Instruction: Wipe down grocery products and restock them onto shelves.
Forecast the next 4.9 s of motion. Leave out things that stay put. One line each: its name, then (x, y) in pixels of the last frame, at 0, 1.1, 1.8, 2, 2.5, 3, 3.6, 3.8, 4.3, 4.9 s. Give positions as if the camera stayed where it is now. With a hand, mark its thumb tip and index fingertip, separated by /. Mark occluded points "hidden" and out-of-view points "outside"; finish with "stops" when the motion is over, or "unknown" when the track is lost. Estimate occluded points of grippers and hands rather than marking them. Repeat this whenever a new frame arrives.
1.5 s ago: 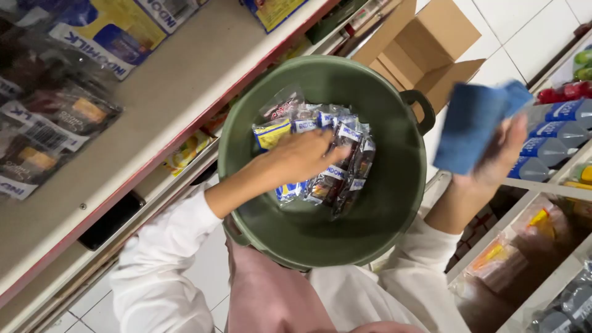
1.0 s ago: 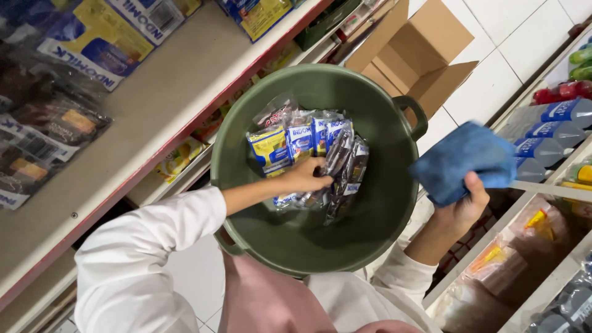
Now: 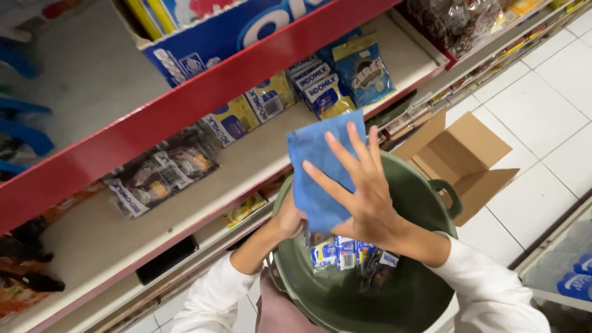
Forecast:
blue cleaning cloth: (326, 171) (307, 224) (352, 207) (366, 195) (335, 243) (313, 176) (300, 223) (310, 234) (328, 241) (422, 179)
brown Indomilk sachet pack: (313, 233) (268, 164) (275, 171) (290, 168) (269, 177) (291, 196) (267, 165) (267, 171) (269, 174) (292, 179)
left hand: (304, 171)/(324, 153) (222, 147)/(275, 128) (223, 164)/(273, 128) (241, 156)/(263, 133) (222, 171)/(274, 134) (264, 161)/(296, 131) (221, 153)/(271, 123) (219, 152)/(269, 126) (218, 145)/(262, 122) (265, 170)/(316, 147)
right hand: (305, 216)/(306, 165) (314, 239)/(295, 219) (373, 184)/(333, 183) (347, 204)/(343, 178) (340, 257)/(319, 238) (310, 197)/(300, 161) (291, 246)/(277, 217) (305, 248)/(289, 230) (321, 252)/(306, 244) (432, 185)/(413, 151)

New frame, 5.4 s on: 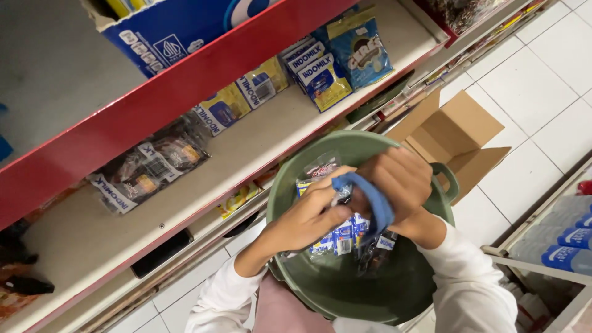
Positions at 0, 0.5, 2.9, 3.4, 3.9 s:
blue cleaning cloth: (372, 199) (440, 123) (469, 118) (399, 155) (399, 154)
brown Indomilk sachet pack: (343, 194) (263, 200) hidden hidden (178, 248)
left hand: (348, 211)/(354, 192) (241, 187)/(259, 137) unknown
right hand: (354, 177)/(364, 171) (474, 100)/(431, 112) (475, 127)/(482, 106) (403, 151)/(411, 126) (403, 168)/(411, 137)

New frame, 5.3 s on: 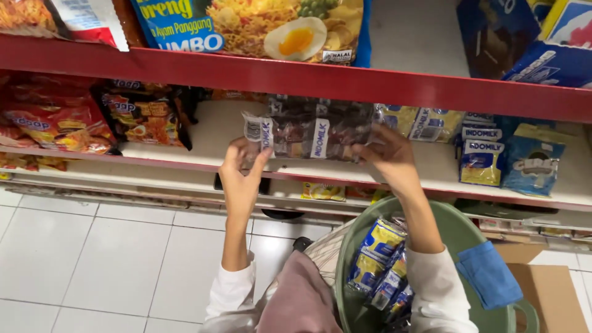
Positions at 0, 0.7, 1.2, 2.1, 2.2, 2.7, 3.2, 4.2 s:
brown Indomilk sachet pack: (535, 308) (535, 308) (535, 308) (535, 308) (535, 308) outside (517, 322) (447, 281)
left hand: (267, 152)/(254, 143) (281, 158)/(256, 135) (280, 155)/(254, 136) (392, 195)/(391, 172) (452, 242)/(460, 225) outside/(440, 301) (490, 332)/(483, 311) (398, 236)/(402, 242)
right hand: (359, 150)/(362, 132) (346, 166)/(363, 138) (342, 168)/(365, 130) (488, 230)/(494, 207) (474, 275)/(482, 253) (457, 327)/(471, 299) outside (464, 328)/(464, 314)

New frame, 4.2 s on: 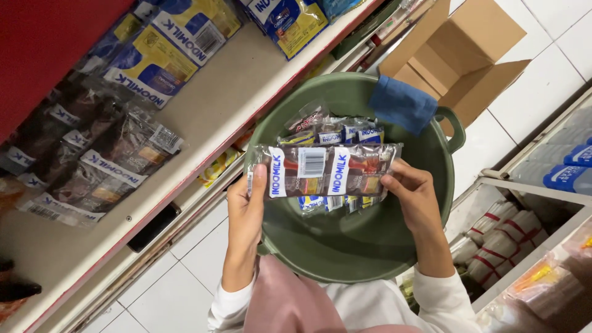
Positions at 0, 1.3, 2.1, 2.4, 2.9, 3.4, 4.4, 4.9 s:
brown Indomilk sachet pack: (326, 170) (106, 183) (127, 175) (132, 174) stops
yellow Indomilk sachet pack: (371, 141) (371, 141) (371, 141) (371, 141) (371, 141) (371, 141) (358, 162) (366, 106)
left hand: (261, 170)/(277, 163) (61, 237)/(47, 239) (68, 224)/(50, 222) (75, 217)/(23, 225) (62, 218)/outside (346, 156)/(342, 132) (359, 134)/(350, 139) (324, 79)/(335, 93)
right hand: (383, 179)/(379, 165) (153, 155)/(152, 127) (163, 152)/(155, 114) (163, 159)/(143, 109) (193, 130)/(175, 79) (370, 148)/(363, 109) (350, 154)/(353, 100) (397, 108)/(396, 88)

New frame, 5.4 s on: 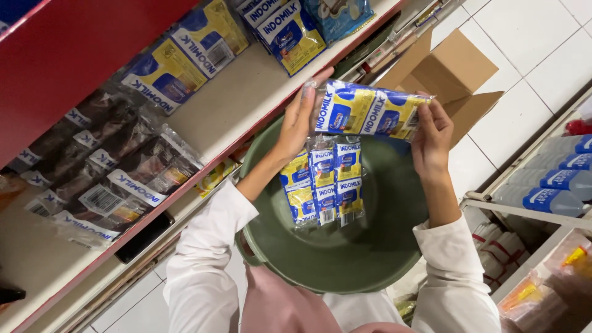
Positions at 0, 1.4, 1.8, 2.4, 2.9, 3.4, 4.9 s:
yellow Indomilk sachet pack: (372, 112) (369, 118) (370, 121) (323, 92) (181, 55) (172, 75) (182, 93)
left hand: (310, 89)/(332, 75) (305, 95)/(319, 96) (305, 98)/(315, 101) (199, 98)/(226, 98) (149, 89)/(116, 69) (128, 106)/(103, 88) (153, 117)/(120, 98)
right hand: (424, 106)/(414, 94) (429, 108)/(421, 95) (428, 110)/(420, 101) (418, 59)/(416, 58) outside (229, 25)/(229, 13) (217, 50)/(231, 14)

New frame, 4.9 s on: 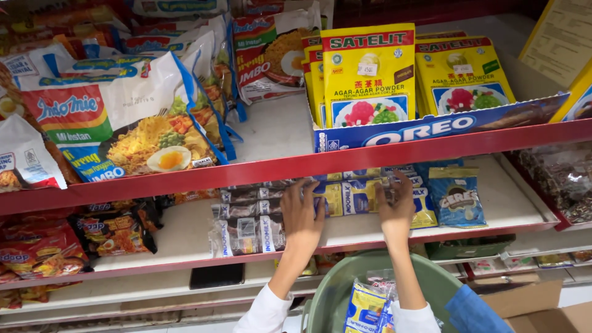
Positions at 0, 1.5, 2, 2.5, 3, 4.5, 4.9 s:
yellow Indomilk sachet pack: outside outside outside outside (413, 326) (431, 268) (386, 236)
left hand: (322, 201)/(315, 184) (347, 205)/(347, 190) (400, 310)/(406, 296) (418, 318)/(414, 300) (422, 306)/(415, 301) (388, 219)/(396, 228) (330, 210)/(333, 209)
right hand: (377, 186)/(395, 173) (421, 194)/(421, 186) (431, 309)/(429, 280) (428, 323)/(432, 309) (459, 290)/(456, 283) (498, 300)/(476, 282) (454, 237)/(431, 226)

